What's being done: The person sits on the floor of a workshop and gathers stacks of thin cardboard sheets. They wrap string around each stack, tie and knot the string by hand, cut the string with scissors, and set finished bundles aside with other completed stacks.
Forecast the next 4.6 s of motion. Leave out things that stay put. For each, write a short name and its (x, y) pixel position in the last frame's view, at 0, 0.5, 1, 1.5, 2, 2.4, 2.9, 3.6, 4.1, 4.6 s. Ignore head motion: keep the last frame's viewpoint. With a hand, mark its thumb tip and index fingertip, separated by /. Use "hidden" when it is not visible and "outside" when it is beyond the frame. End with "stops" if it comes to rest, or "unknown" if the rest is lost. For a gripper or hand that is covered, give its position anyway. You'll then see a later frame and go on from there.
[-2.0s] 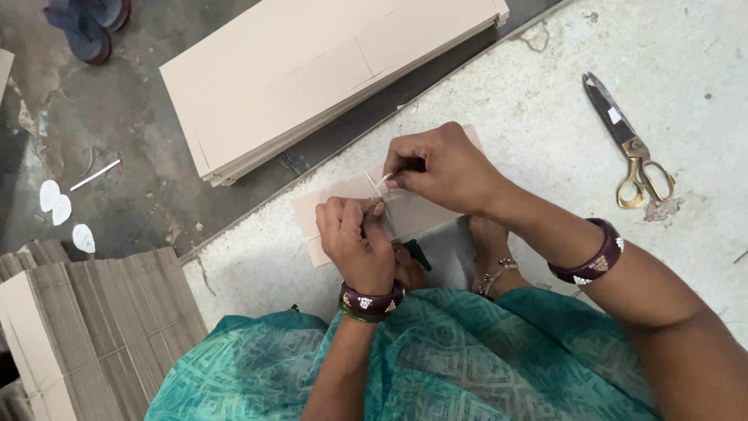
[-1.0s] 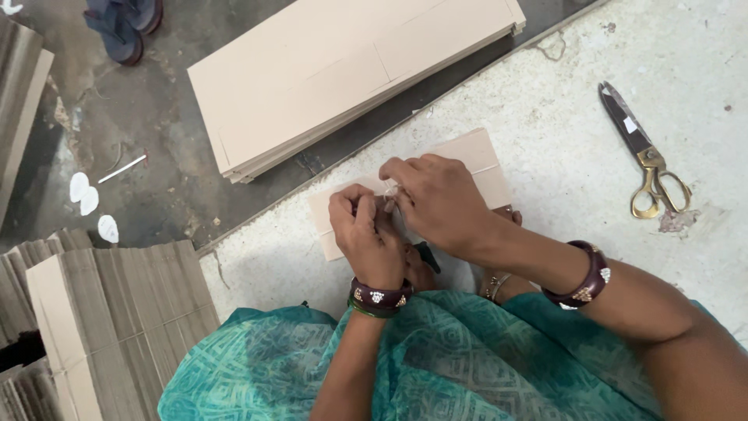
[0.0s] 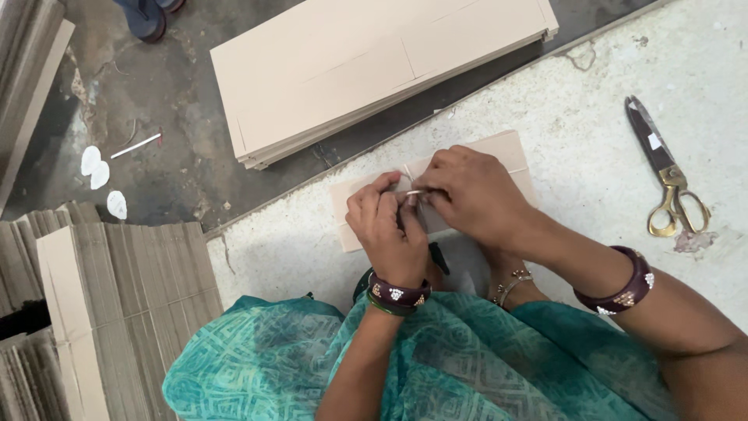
thin white string: (413, 192) (426, 178) (434, 167) (434, 171) (428, 174) (429, 170) (424, 170) (429, 166) (428, 169) (417, 178)
left hand: (410, 201)/(409, 199) (422, 195)/(418, 189) (431, 188)/(425, 186) (431, 188)/(424, 184) (433, 182)/(428, 168) (429, 185)/(426, 175) (423, 188)/(423, 177) (427, 186)/(428, 175) (425, 189)/(422, 174) (417, 195)/(416, 192)
right hand: (430, 194)/(422, 188) (439, 178)/(398, 133) (421, 154)/(413, 152) (416, 148)/(413, 145) (422, 166)/(423, 164) (445, 167)/(438, 162) (440, 167)/(425, 160) (444, 165)/(433, 159) (438, 167)/(430, 161) (429, 180)/(421, 173)

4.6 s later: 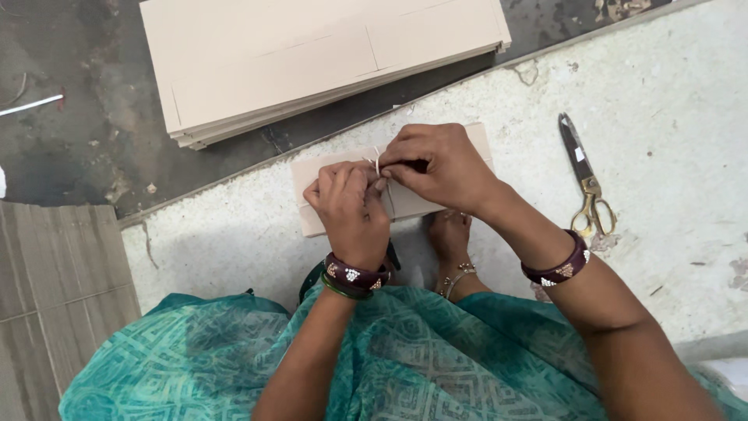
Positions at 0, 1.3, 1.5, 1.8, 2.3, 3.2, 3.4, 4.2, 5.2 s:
thin white string: (378, 167) (368, 175) (367, 174) (364, 175) (365, 177) (369, 173) (373, 175) (374, 182) (382, 185)
left hand: (376, 185)/(376, 182) (367, 190)/(368, 188) (366, 190)/(368, 186) (363, 192)/(367, 188) (361, 193)/(361, 190) (364, 193)/(365, 189) (367, 190)/(371, 185) (362, 185)/(363, 188) (367, 194)/(375, 182)
right hand: (389, 170)/(381, 162) (381, 167)/(372, 163) (382, 171)/(373, 167) (378, 170)/(371, 167) (372, 173)/(375, 169) (374, 173)/(373, 143) (393, 171)/(388, 143) (409, 207)/(397, 196) (396, 176)/(396, 179)

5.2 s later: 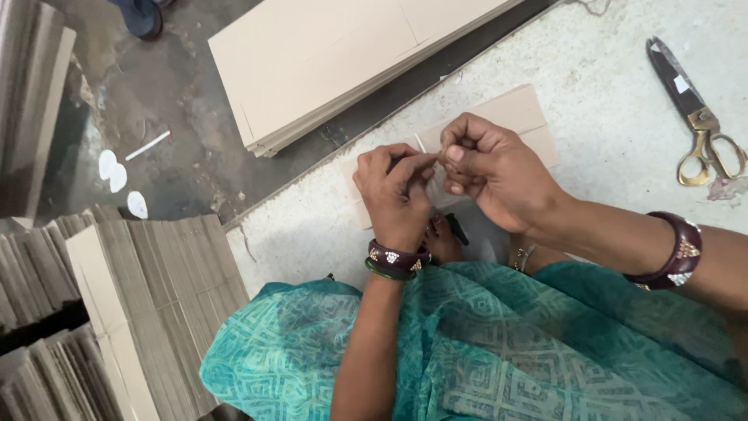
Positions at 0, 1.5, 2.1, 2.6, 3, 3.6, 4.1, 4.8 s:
small tied bundle of cardboard strips: (450, 158) (308, 172) (195, 301) (192, 256) stops
thin white string: (435, 159) (315, 168) (211, 288) (178, 297) hidden hidden hidden hidden
brass-handled scissors: (699, 117) (699, 117) (699, 117) (699, 117) (699, 117) (681, 119) outside hidden
small pink cutter: hidden (524, 164) (524, 164) (524, 164) (524, 164) (524, 164) outside hidden
batch of large die-cut cardboard sheets: (351, 49) (351, 49) (351, 49) (351, 49) (351, 49) (351, 49) (351, 49) (370, 9)
stack of large die-cut cardboard sheets: (374, 82) (374, 82) (374, 82) (374, 82) (374, 82) (374, 82) (374, 82) (378, 33)
left hand: (425, 171)/(431, 157) (307, 247)/(307, 221) (334, 334)/(312, 320) (341, 282)/(355, 266) (423, 285)/(422, 274) (342, 170)/(338, 168) (361, 124)/(358, 110) (256, 122)/(258, 152)
right hand: (450, 147)/(451, 150) (341, 87)/(342, 89) (194, 216)/(211, 212) (446, 195)/(440, 171) (530, 221)/(532, 209) (638, 131)/(664, 105) outside outside

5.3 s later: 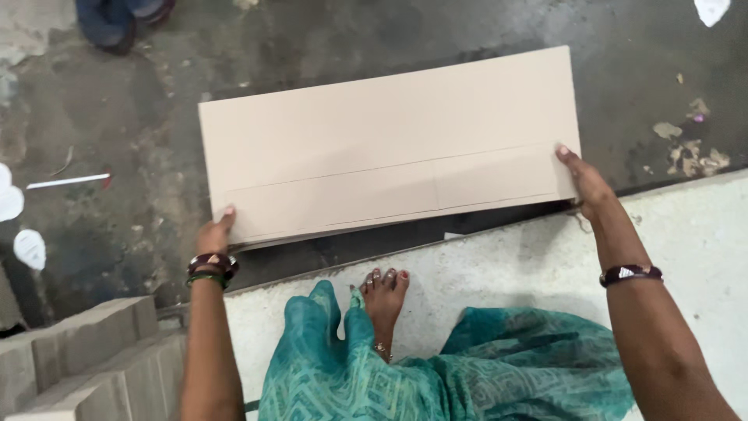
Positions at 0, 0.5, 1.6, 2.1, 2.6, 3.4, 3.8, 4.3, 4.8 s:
batch of large die-cut cardboard sheets: (395, 147) (392, 151) (409, 175) (341, 154) (328, 151) (319, 164) (368, 169) (379, 166) (402, 162)
stack of large die-cut cardboard sheets: (395, 164) (391, 165) (398, 180) (336, 153) (322, 151) (312, 157) (366, 166) (379, 166) (370, 168)
left hand: (234, 200)/(229, 223) (271, 250)/(292, 251) (332, 207)/(337, 194) (384, 285)/(397, 277) (263, 270)/(283, 275) (183, 247)/(194, 253) (210, 161)/(199, 179) (215, 168)/(206, 181) (209, 160)/(209, 179)
right hand: (559, 147)/(557, 158) (557, 155)/(550, 162) (429, 306)/(410, 297) (282, 287)/(262, 296) (303, 149)/(291, 143) (407, 5)/(444, 22) (525, 87)/(544, 99) (535, 77)/(542, 80) (539, 80)/(554, 99)

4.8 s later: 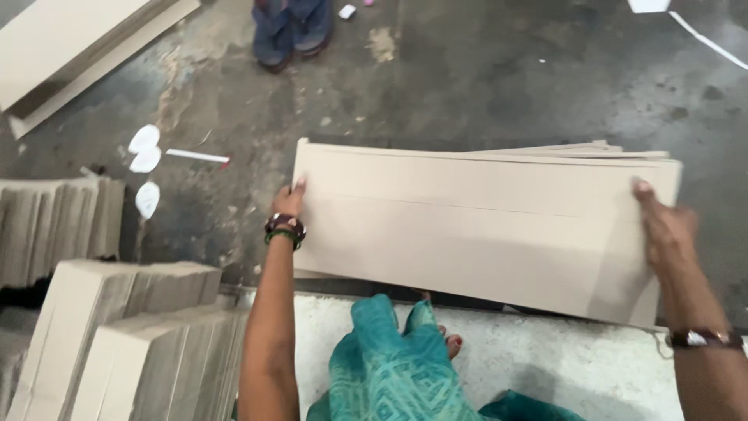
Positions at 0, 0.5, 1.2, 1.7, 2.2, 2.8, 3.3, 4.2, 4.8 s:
batch of large die-cut cardboard sheets: (479, 225) (482, 289) (484, 346) (495, 361) (488, 349) (421, 344) (460, 345) (477, 363) (474, 376)
left hand: (307, 172)/(298, 187) (251, 258)/(245, 238) (186, 281)/(233, 271) (195, 271)/(223, 269) (341, 386)/(315, 316) (421, 349)/(419, 315) (419, 336)/(423, 303) (457, 368)/(441, 331) (453, 375)/(443, 346)
right hand: (638, 187)/(649, 211) (716, 352)/(723, 314) outside/(727, 382) outside outside outside/(724, 413) (498, 402)/(529, 385) (523, 365)/(566, 366) (534, 403)/(549, 389)

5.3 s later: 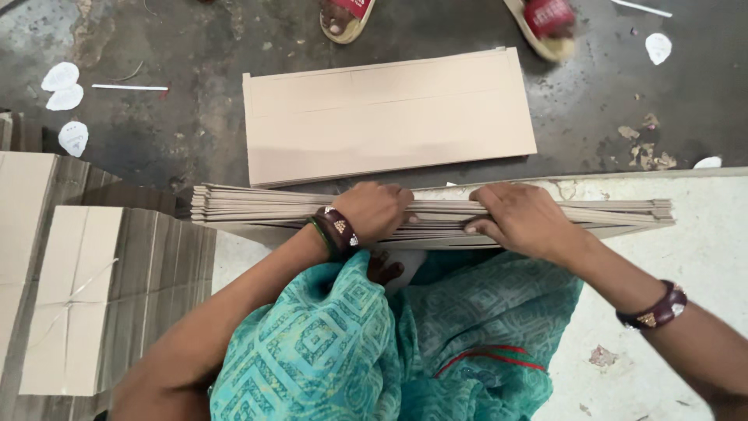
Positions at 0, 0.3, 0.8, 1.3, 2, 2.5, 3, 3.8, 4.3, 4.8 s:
batch of large die-cut cardboard sheets: (432, 216) (432, 217) (428, 241) (426, 242) (422, 219) (429, 233) (420, 246) (428, 177) (387, 182) (384, 181)
bunch of cut cardboard strips: hidden hidden hidden hidden (515, 239) (522, 258) (510, 259) (506, 172) (554, 270) hidden
left hand: (415, 218)/(398, 207) (404, 219)/(401, 203) (402, 240)/(401, 229) (415, 239)/(407, 222) (414, 210)/(401, 191) (414, 220)/(401, 200) (346, 251)/(355, 224) (374, 134)/(351, 129) (354, 111)/(337, 124) (320, 116)/(305, 129)
right hand: (470, 226)/(481, 202) (475, 223)/(483, 205) (469, 255)/(479, 232) (470, 242)/(478, 221) (426, 273)/(425, 224) (418, 273)/(414, 244) (415, 270)/(403, 244) (411, 193)/(425, 164) (584, 350)/(570, 309) unknown

